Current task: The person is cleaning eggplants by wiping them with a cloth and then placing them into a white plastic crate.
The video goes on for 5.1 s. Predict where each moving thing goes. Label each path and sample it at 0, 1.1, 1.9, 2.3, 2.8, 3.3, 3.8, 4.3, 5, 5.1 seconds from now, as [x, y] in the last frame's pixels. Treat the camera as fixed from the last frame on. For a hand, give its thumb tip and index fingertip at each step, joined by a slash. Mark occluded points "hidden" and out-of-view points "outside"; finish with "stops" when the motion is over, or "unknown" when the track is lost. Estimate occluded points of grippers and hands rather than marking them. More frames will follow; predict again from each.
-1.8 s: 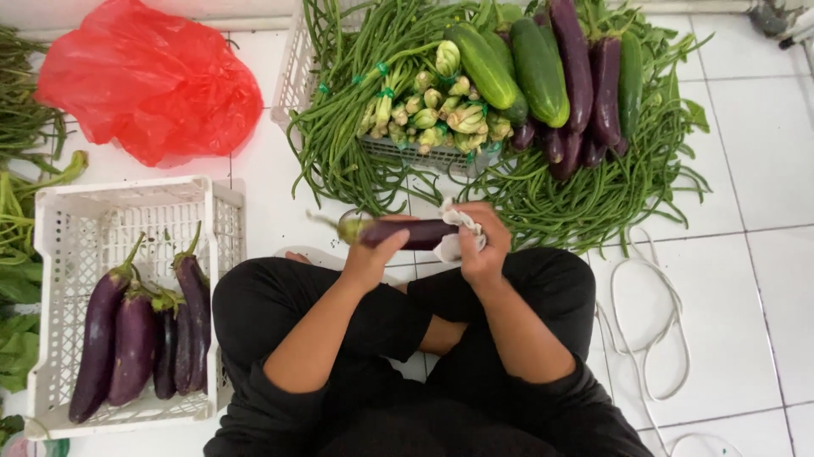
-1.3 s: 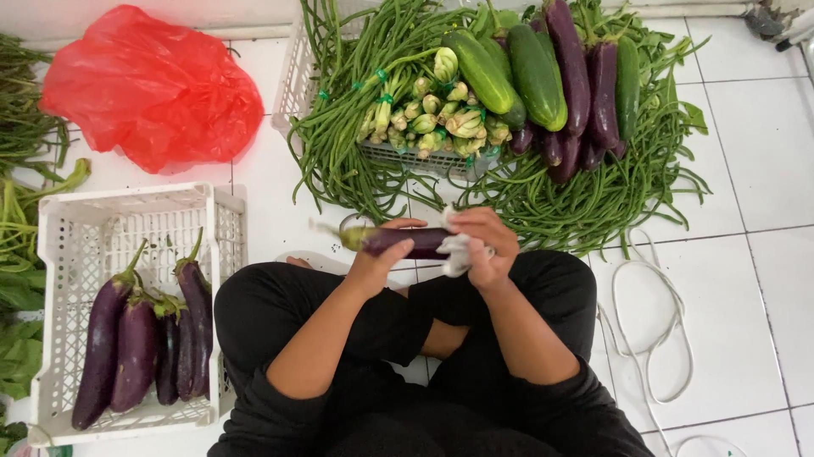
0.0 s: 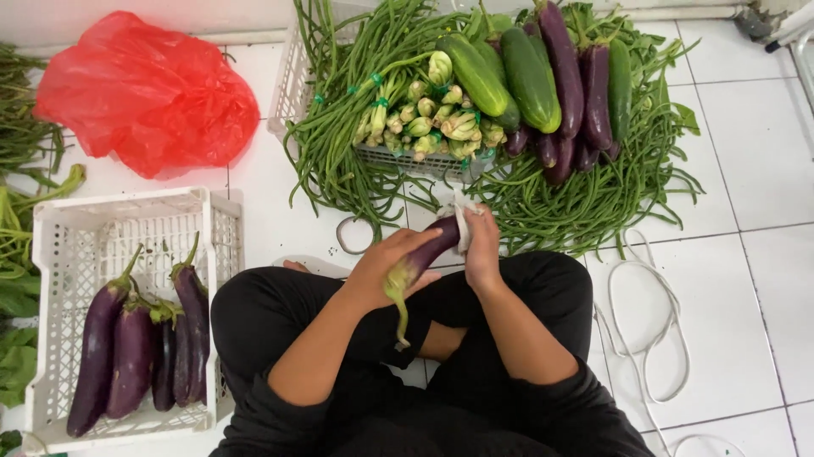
plump purple eggplant: [426, 251] [418, 250] [428, 261] [401, 229] [398, 232] [399, 229] [382, 229] [373, 235] [405, 241] [402, 245]
white cloth: [463, 221] [479, 228] [466, 229] [440, 237] [423, 243] [416, 233] [392, 243] [430, 240] [427, 225] [409, 202]
left hand: [439, 279]/[441, 232] [432, 271]/[436, 228] [442, 282]/[446, 238] [388, 221]/[401, 207] [390, 223]/[389, 198] [411, 231]/[409, 210] [398, 226]/[394, 196] [349, 220]/[365, 188] [424, 251]/[415, 215] [423, 252]/[411, 210]
right hand: [469, 207]/[464, 208] [482, 228]/[479, 216] [478, 206]/[468, 210] [445, 225]/[432, 217] [428, 233]/[414, 214] [421, 235]/[417, 205] [393, 231]/[389, 199] [451, 216]/[417, 205] [433, 212]/[420, 204] [420, 229]/[407, 218]

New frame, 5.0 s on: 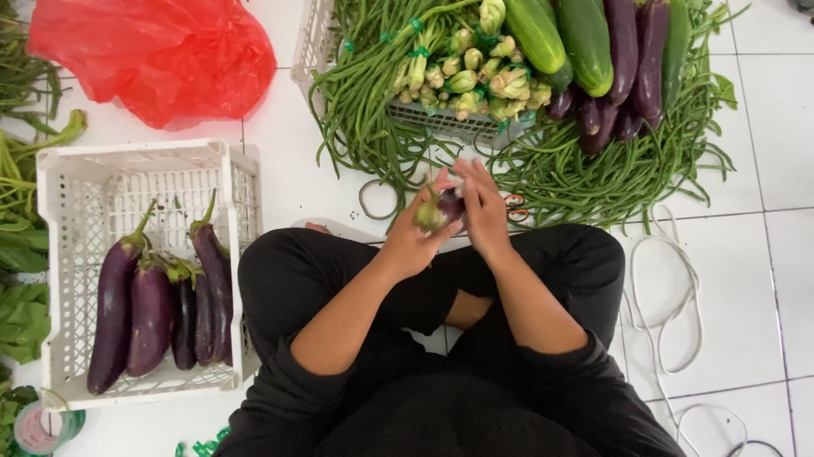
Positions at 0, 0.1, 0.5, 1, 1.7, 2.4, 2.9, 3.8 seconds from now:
plump purple eggplant: [441, 209] [438, 213] [450, 218] [448, 216] [430, 209] [413, 203] [420, 205] [386, 201]
white cloth: [459, 193] [446, 168] [468, 226] [469, 214] [464, 210] [452, 203] [460, 184] [405, 245]
left hand: [461, 220]/[453, 182] [460, 222]/[450, 177] [464, 235]/[463, 218] [464, 231]/[460, 228] [466, 218]/[446, 202] [434, 199]/[414, 192] [428, 205]/[414, 200] [387, 178]/[392, 176]
right hand: [467, 179]/[451, 169] [456, 197]/[442, 185] [473, 178]/[458, 176] [475, 171]/[466, 170] [464, 186]/[455, 187] [459, 181]/[450, 171] [472, 175]/[463, 158] [411, 247]/[406, 228]

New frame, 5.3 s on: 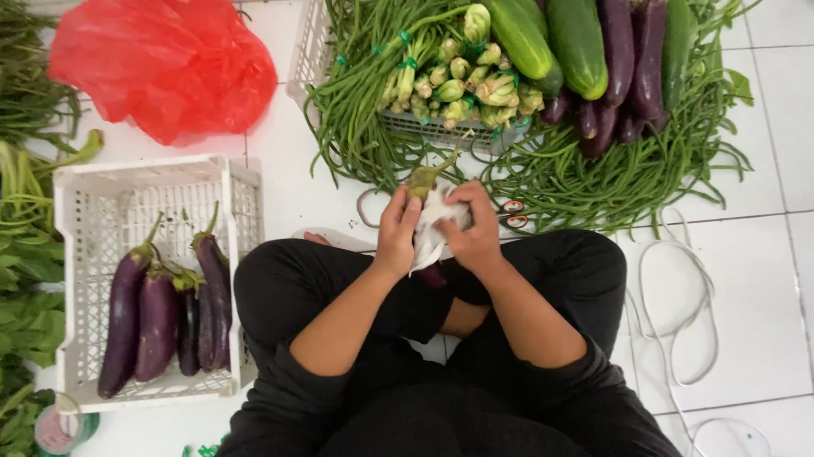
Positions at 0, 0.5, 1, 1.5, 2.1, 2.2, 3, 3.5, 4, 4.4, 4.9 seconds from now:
plump purple eggplant: [426, 222] [356, 207] [461, 229] [439, 220] [448, 232] [427, 208] [391, 198] [399, 196] [325, 182] [358, 177] [317, 219]
white cloth: [436, 226] [415, 205] [519, 178] [479, 179] [474, 190] [510, 173] [442, 192] [402, 222] [364, 216] [394, 228] [386, 288]
left hand: [417, 202]/[419, 185] [316, 185]/[325, 169] [465, 260]/[464, 229] [460, 238]/[445, 205] [456, 254]/[455, 223] [440, 230]/[431, 193] [380, 192]/[386, 185] [381, 194]/[388, 190] [309, 164]/[327, 149] [379, 194]/[354, 159] [266, 198]/[287, 179]
right hand: [432, 216]/[447, 203] [437, 197]/[429, 189] [548, 175]/[520, 175] [517, 177]/[483, 169] [491, 185]/[471, 183] [510, 202]/[504, 186] [447, 219]/[456, 165] [420, 240]/[400, 189] [387, 276]/[358, 248] [409, 251]/[374, 228] [406, 260]/[388, 269]

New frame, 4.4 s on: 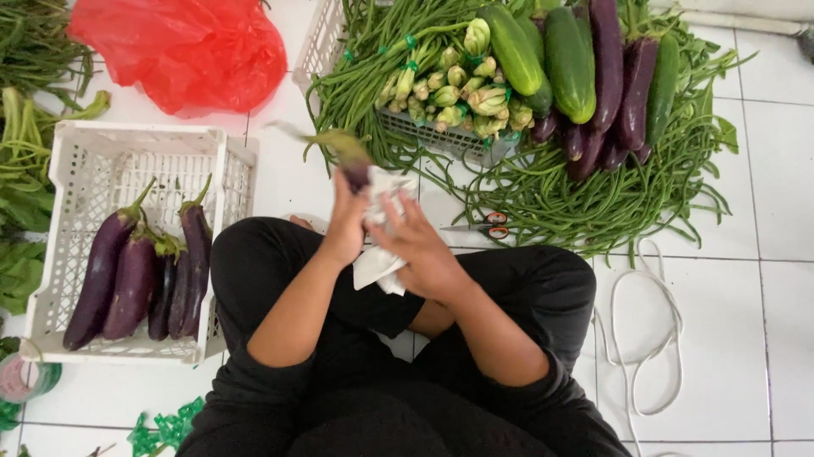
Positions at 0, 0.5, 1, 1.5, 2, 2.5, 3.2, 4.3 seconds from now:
plump purple eggplant: [357, 175] [316, 210] [226, 255] [81, 276] [79, 295] [84, 284] [85, 265] [85, 265]
white cloth: [384, 228] [368, 285] [406, 294] [410, 284] [415, 281] [405, 285] [429, 291] [583, 159]
long purple eggplant: [608, 61] [608, 61] [608, 61] hidden hidden hidden hidden [646, 53]
left hand: [375, 194]/[356, 158] [267, 183]/[290, 169] [217, 240]/[203, 220] [87, 277]/[17, 263] [76, 256]/[61, 234] [88, 242]/[64, 226] [429, 208]/[433, 221] [446, 201]/[452, 218]
right hand: [397, 253]/[365, 225] [392, 261]/[373, 267] [377, 260]/[386, 262] [380, 261]/[378, 249] [385, 254]/[383, 246] [376, 255]/[379, 249] [433, 244]/[427, 226] [618, 110]/[612, 124]

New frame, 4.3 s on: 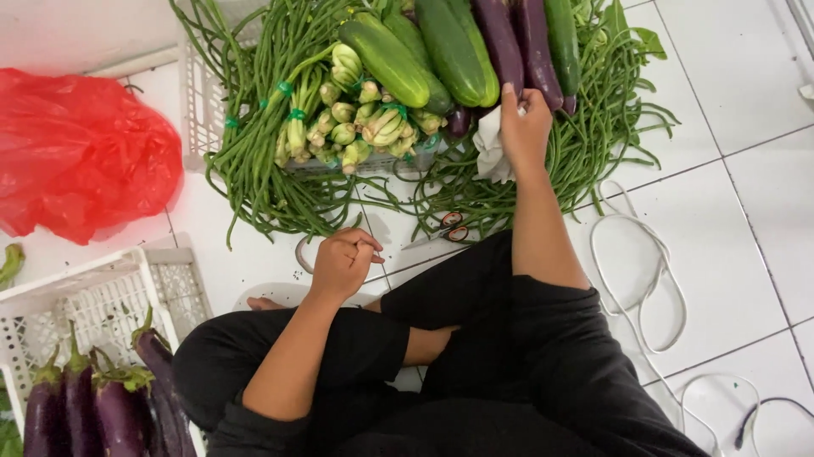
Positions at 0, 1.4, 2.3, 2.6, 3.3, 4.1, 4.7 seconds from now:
white cloth: [493, 145] [369, 222] [391, 228] [378, 254] [348, 259] [381, 253] [401, 228]
long purple eggplant: [500, 36] [285, 246] [296, 247] [266, 237] [247, 252] [300, 272] [273, 265]
left hand: [368, 245]/[381, 259] [290, 222]/[292, 212] [329, 237]/[308, 205] [302, 231]/[271, 204] [265, 239]/[259, 226] [344, 264]/[333, 254] [331, 264]/[292, 223]
right hand: [507, 87]/[509, 101] [371, 236]/[391, 208] [355, 245]/[383, 230] [360, 220]/[346, 223] [358, 251]/[331, 213] [353, 248]/[333, 232] [379, 223]/[377, 208]

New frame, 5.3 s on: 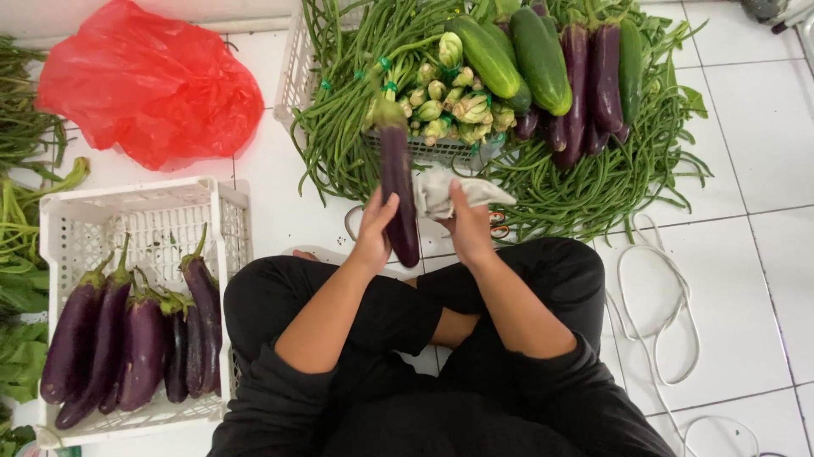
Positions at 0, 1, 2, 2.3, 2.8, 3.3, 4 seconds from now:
white cloth: [453, 193] [457, 209] [435, 209] [458, 203] [462, 215] [476, 210] [443, 217]
long purple eggplant: [397, 185] [432, 210] [410, 204] [427, 203] [443, 172] [446, 193] [412, 178]
left hand: [393, 196]/[394, 179] [417, 210]/[436, 194] [386, 201]/[404, 188] [413, 205]/[415, 192] [424, 174]/[444, 149] [436, 194]/[444, 178] [397, 175]/[415, 155]
right hand: [458, 188]/[454, 185] [450, 195]/[470, 154] [415, 219]/[419, 184] [425, 189]/[433, 221] [436, 216]/[433, 215] [464, 211]/[478, 175] [419, 207]/[406, 212]

